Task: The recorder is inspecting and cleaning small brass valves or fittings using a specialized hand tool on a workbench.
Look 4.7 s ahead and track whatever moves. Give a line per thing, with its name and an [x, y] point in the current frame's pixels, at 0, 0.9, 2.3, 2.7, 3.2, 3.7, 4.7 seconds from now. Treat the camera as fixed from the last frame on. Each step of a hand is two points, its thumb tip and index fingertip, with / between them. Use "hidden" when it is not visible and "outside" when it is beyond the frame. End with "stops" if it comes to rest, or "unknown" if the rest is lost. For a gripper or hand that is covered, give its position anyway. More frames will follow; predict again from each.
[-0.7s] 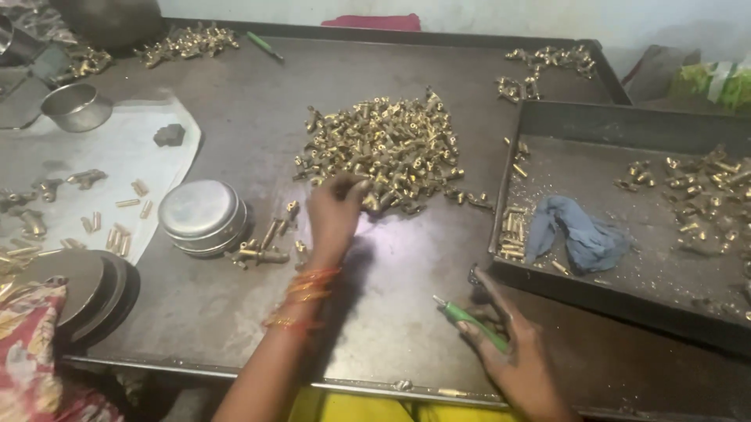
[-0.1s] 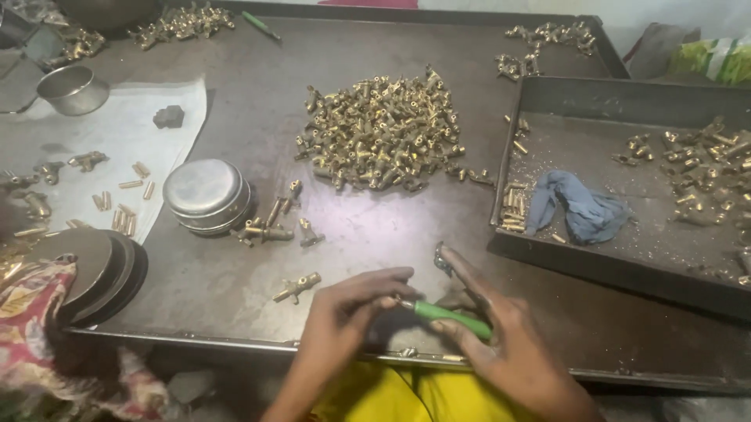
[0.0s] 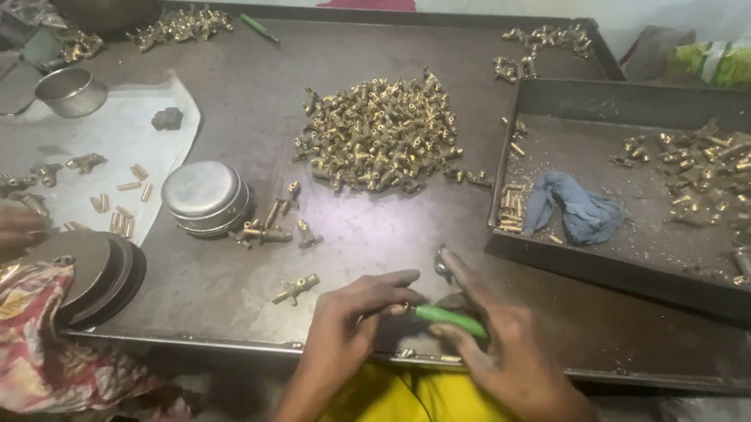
green-handled hand tool: [446, 318] [450, 349] [443, 405] [439, 416] [422, 368] [412, 368] [439, 366]
small brass valve: [387, 308] [381, 320] [452, 356] [443, 372] [405, 302] [362, 322] [399, 325]
left hand: [383, 311]/[415, 294] [370, 317]/[374, 290] [440, 379]/[457, 383] [439, 387]/[447, 394] [414, 326]/[409, 314] [333, 286]/[359, 277] [394, 318]/[398, 294]
right hand: [448, 330]/[445, 251] [435, 358]/[483, 272] [426, 364]/[453, 296] [417, 356]/[401, 326] [435, 372]/[451, 313] [416, 385]/[437, 304] [451, 360]/[430, 316]

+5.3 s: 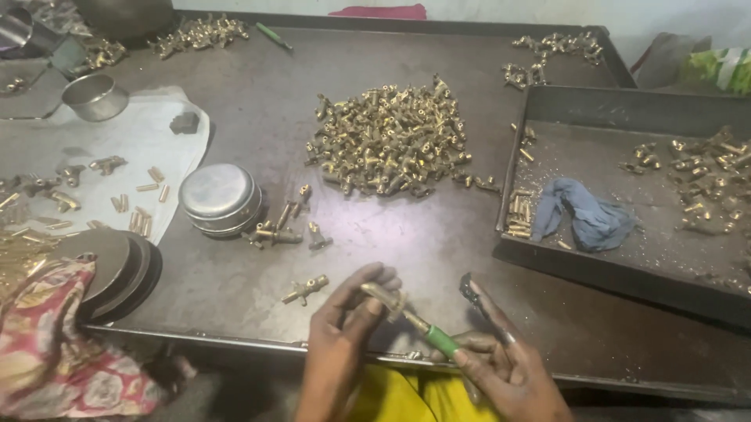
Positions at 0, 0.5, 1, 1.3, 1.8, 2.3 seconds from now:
green-handled hand tool: [442, 342] [447, 354] [474, 323] [481, 302] [482, 304] [466, 315]
small brass valve: [385, 299] [406, 324] [189, 215] [97, 187] stops
left hand: [380, 302]/[379, 269] [400, 319]/[403, 298] [180, 232]/[186, 213] [293, 182]/[292, 170] [345, 166]/[337, 159] [383, 258]/[396, 254]
right hand: [457, 353]/[469, 286] [445, 361]/[466, 291] [483, 342]/[496, 286] [481, 319]/[497, 259] [479, 315]/[495, 264] [464, 324]/[485, 271]

